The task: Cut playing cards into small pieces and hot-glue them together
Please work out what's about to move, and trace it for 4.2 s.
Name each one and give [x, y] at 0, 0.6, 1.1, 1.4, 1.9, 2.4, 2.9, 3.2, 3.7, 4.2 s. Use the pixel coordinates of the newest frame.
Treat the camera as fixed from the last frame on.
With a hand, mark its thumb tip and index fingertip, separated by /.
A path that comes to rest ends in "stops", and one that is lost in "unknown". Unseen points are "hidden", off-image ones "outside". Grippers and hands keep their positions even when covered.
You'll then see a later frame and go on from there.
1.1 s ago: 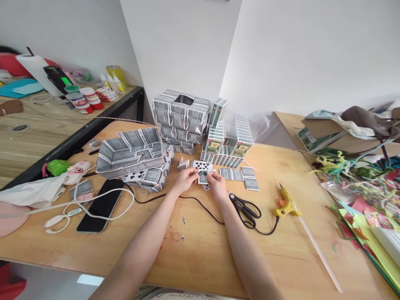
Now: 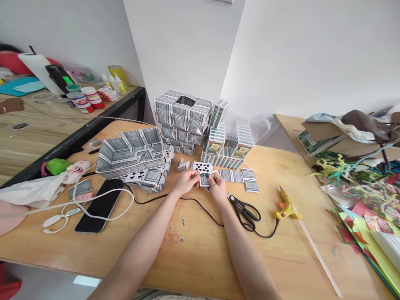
left hand: [202, 177]/[199, 181] [207, 184]/[199, 188] [206, 182]/[202, 187] [205, 179]/[201, 187] [205, 178]/[201, 186] [205, 179]/[201, 187] [206, 179]/[202, 186] [206, 177]/[203, 184] [208, 183]/[205, 187] [204, 179]/[201, 183]

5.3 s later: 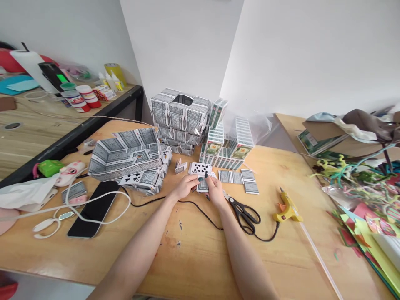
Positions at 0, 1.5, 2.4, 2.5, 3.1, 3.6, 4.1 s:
playing card (face card with striped back): [202, 183] [213, 171] [206, 175] [205, 176] [198, 176] [201, 174] [205, 176]
left hand: [201, 181]/[198, 187] [196, 173]/[198, 176] [196, 176]/[198, 166] [199, 177]/[200, 165] [195, 172]/[198, 166] [192, 168]/[194, 164] [201, 174]/[201, 178]
right hand: [207, 176]/[204, 187] [219, 175]/[216, 179] [213, 175]/[213, 182] [209, 175]/[209, 183] [201, 180]/[197, 179] [208, 175]/[203, 185] [211, 177]/[209, 183]

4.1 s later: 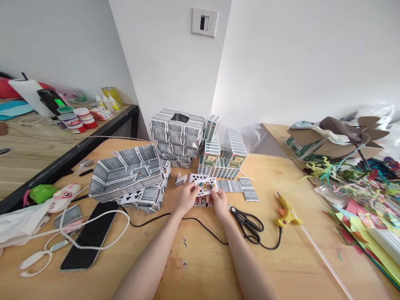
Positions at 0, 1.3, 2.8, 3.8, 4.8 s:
black-handled scissors: [245, 222] [230, 222] [210, 217] stops
left hand: [202, 186]/[202, 190] [195, 183]/[195, 188] stops
right hand: [212, 187]/[210, 194] [230, 229]/[235, 220] [214, 221]/[205, 215] [215, 220]/[205, 213] [215, 221]/[207, 218]

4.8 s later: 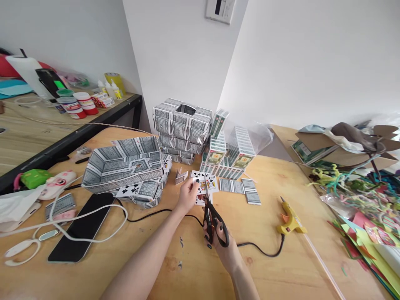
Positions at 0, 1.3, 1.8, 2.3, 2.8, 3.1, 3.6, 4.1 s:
playing card (face card with striped back): [206, 185] [205, 185] [206, 185] [206, 185] [206, 186] [202, 188] [198, 183] [196, 179]
black-handled scissors: [212, 218] [211, 219] [211, 218] [211, 218] [212, 219] [213, 219] [236, 220] [248, 225]
left hand: [198, 183]/[197, 190] [198, 183]/[195, 190] [199, 183]/[197, 189] [200, 182]/[200, 187] [201, 183]/[200, 188] [201, 183]/[200, 189] [201, 185]/[202, 185] [200, 183]/[200, 181]
right hand: [216, 224]/[207, 220] [210, 226]/[203, 218] [209, 227]/[203, 220] [209, 226]/[204, 215] [210, 225]/[205, 215] [211, 222]/[207, 211] [247, 231]/[240, 214] [212, 190]/[211, 188]

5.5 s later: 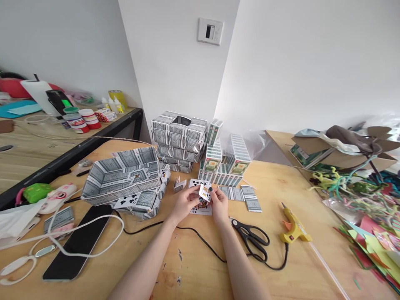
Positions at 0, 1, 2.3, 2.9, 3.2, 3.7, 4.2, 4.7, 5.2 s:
playing card (face card with striped back): [204, 193] [198, 188] [197, 191] [197, 192] [198, 193] [198, 193] [198, 194] [197, 195] [196, 191]
left hand: [202, 199]/[203, 187] [199, 194]/[200, 185] [196, 189]/[197, 188] [197, 187]/[199, 190] [198, 189]/[200, 191] [200, 191]/[200, 189] [200, 191]/[200, 190] [196, 187]/[196, 189] [197, 187]/[199, 184]
right hand: [211, 190]/[209, 193] [204, 196]/[203, 188] [203, 194]/[201, 192] [202, 194]/[201, 194] [203, 194]/[202, 194] [203, 193]/[203, 195] [202, 194]/[203, 196] stops

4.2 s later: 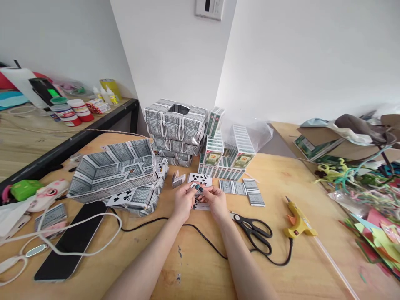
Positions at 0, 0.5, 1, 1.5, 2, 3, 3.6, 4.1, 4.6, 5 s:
right hand: [202, 189]/[203, 192] [201, 189]/[201, 192] [201, 191]/[201, 193] [200, 191]/[198, 199] [197, 192]/[196, 198] [193, 196]/[192, 196] [206, 186]/[203, 187] [202, 188]/[201, 187] [201, 190]/[202, 189] [201, 191]/[200, 192]

